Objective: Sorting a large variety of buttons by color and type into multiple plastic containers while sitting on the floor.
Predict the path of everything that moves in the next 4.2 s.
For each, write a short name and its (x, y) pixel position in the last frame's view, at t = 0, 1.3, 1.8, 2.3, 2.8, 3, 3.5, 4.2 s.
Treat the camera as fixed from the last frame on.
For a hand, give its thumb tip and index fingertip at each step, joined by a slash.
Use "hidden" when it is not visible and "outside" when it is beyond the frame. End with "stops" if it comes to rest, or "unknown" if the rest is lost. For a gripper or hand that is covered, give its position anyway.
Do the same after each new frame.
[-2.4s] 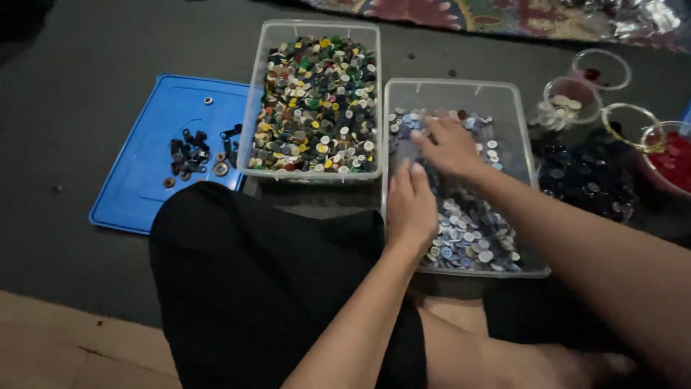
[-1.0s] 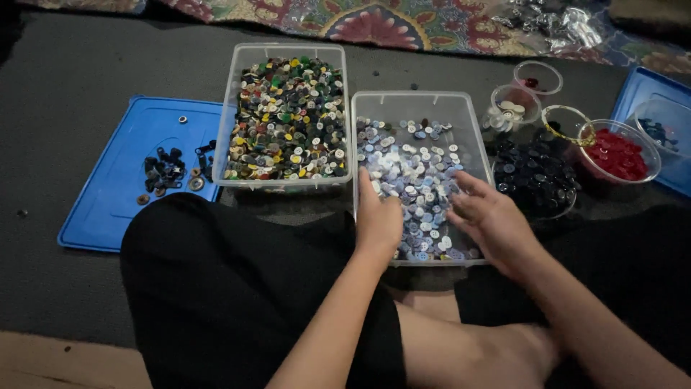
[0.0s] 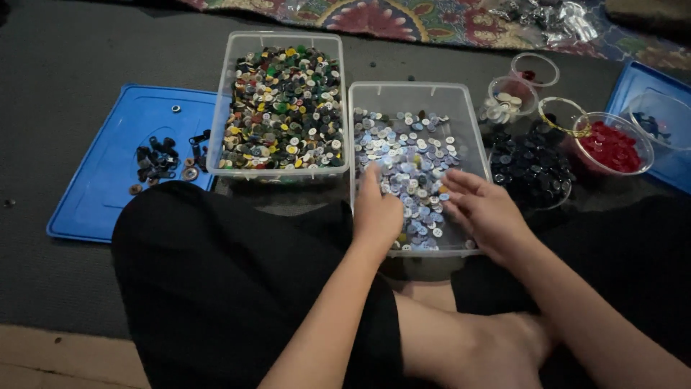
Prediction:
left hand: (384, 197)/(373, 163) (390, 212)/(377, 177) (391, 213)/(379, 178) (394, 217)/(397, 192) (399, 209)/(396, 191) (402, 210)/(394, 185) (414, 215)/(411, 197) (415, 204)/(415, 205)
right hand: (458, 199)/(452, 172) (415, 187)/(408, 173) (425, 182)/(432, 180) (545, 150)/(547, 155) (538, 146)/(540, 152) (436, 192)/(434, 176) (419, 219)/(423, 208) (423, 216)/(419, 205)

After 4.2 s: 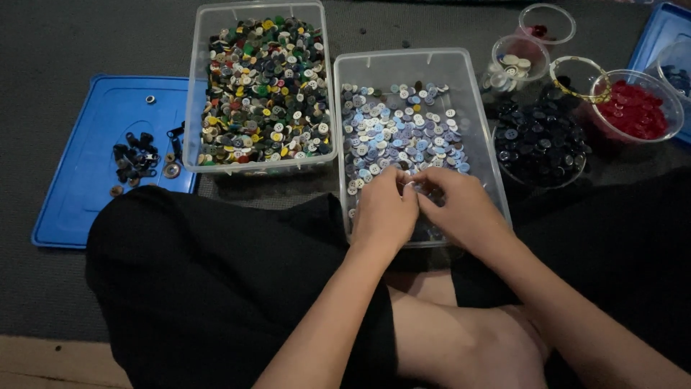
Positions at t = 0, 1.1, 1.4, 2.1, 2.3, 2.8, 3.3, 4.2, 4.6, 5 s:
left hand: (408, 188)/(409, 189) (407, 173)/(405, 188) (409, 170)/(405, 191) (399, 191)/(392, 173) (400, 200)/(388, 180) (417, 196)/(407, 195) (381, 176)/(364, 134) (330, 136)/(335, 109) (299, 137)/(309, 114) (329, 131)/(332, 111)
right hand: (418, 200)/(413, 187) (419, 198)/(415, 181) (416, 198)/(414, 175) (423, 187)/(425, 188) (422, 184)/(432, 190) (410, 197)/(415, 198) (451, 151)/(450, 116) (399, 211)/(399, 206) (419, 161)/(421, 162) (432, 152)/(428, 150)

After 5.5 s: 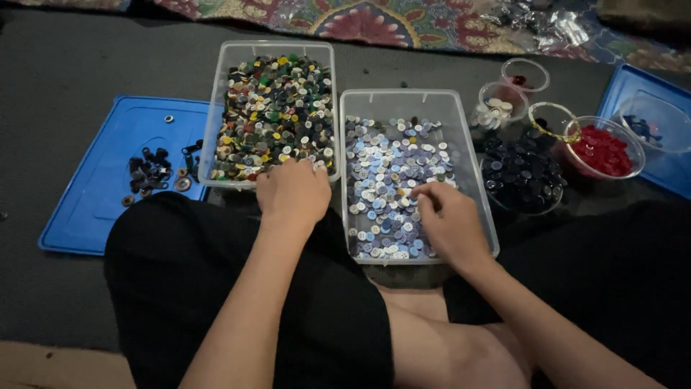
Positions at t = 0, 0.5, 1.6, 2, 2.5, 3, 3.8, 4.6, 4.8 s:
clear plastic bin of mixed-color buttons: (273, 116) (270, 139) stops
left hand: (321, 168)/(311, 182) (299, 208)/(294, 231) (286, 157)/(283, 158) (308, 159)/(304, 141) (285, 150)/(281, 146) (279, 132)/(273, 138) (408, 165)/(400, 167) (270, 128)/(272, 111) (308, 138)/(307, 114)
right hand: (423, 199)/(411, 198) (420, 199)/(409, 199) (417, 201)/(406, 197) (417, 201)/(408, 198) (418, 201)/(407, 199) (418, 203)/(409, 201) (443, 158)/(443, 167) (395, 228)/(388, 223) (397, 227)/(388, 219)

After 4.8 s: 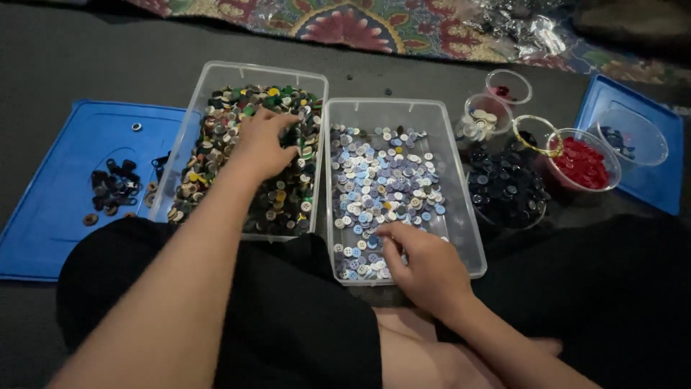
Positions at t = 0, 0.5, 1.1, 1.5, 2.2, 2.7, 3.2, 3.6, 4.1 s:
small black button: hidden hidden hidden hidden hidden hidden hidden (321, 157) (386, 185)
left hand: (294, 146)/(294, 121) (279, 170)/(273, 171) (252, 180)/(254, 170) (265, 175)/(266, 167) (273, 170)/(269, 166) (302, 177)/(303, 161) (304, 170)/(299, 169) (310, 153)/(312, 157) (324, 168)/(321, 166)
right hand: (388, 244)/(379, 234) (391, 244)/(382, 236) (368, 216)/(362, 203) (291, 173)/(294, 164) (415, 169)/(417, 160) (489, 187)/(494, 168) (379, 253)/(363, 234) (372, 210)/(360, 199) (388, 189)/(391, 185)

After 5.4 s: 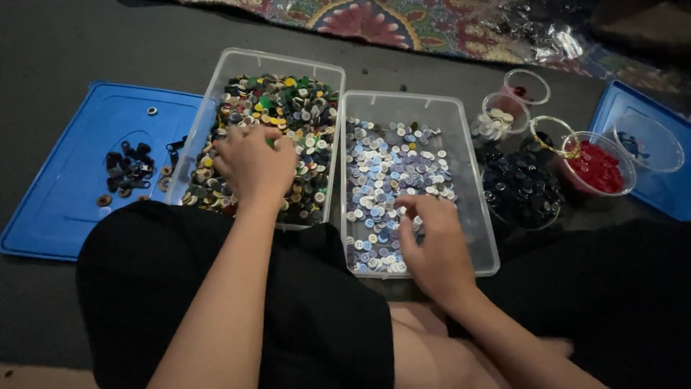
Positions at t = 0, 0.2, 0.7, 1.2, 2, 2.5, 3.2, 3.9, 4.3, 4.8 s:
left hand: (279, 144)/(278, 143) (256, 149)/(268, 148) (282, 144)/(276, 148) (265, 143)/(267, 152) (284, 125)/(286, 144) (349, 172)/(330, 168) (277, 156)/(280, 141) (306, 135)/(309, 112) (302, 143)/(302, 140) (292, 132)/(308, 138)
right hand: (406, 223)/(395, 204) (404, 223)/(393, 205) (404, 219)/(395, 202) (405, 222)/(394, 205) (405, 217)/(394, 201) (351, 170)/(351, 178) (553, 160)/(554, 155) (392, 234)/(393, 243) (400, 222)/(396, 205) (388, 225)/(382, 206)

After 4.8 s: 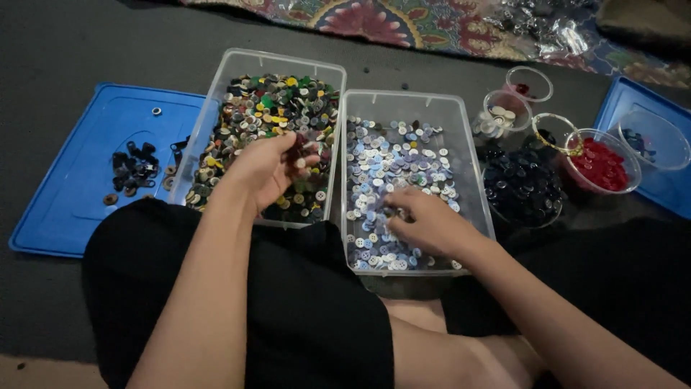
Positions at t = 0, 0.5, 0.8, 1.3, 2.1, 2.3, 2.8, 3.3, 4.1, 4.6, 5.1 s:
small dark button: hidden hidden hidden hidden hidden hidden hidden hidden hidden (341, 154) (503, 159)
left hand: (291, 133)/(307, 139) (287, 139)/(304, 142) (290, 144)/(291, 145) (271, 134)/(291, 141) (274, 143)/(290, 137) (263, 134)/(286, 130) (265, 135)/(265, 119) (312, 175)/(307, 164) (312, 166)/(305, 167) (334, 157)/(329, 158) (304, 163)/(304, 160)
right hand: (388, 224)/(382, 205) (325, 149)/(317, 131) (301, 153)/(294, 143) (309, 151)/(302, 136) (309, 140)/(311, 134) (304, 142)/(309, 135) (330, 150)/(328, 138) (387, 196)/(372, 187) (372, 223)/(356, 210) (348, 159)/(343, 143) (510, 163)/(511, 162)

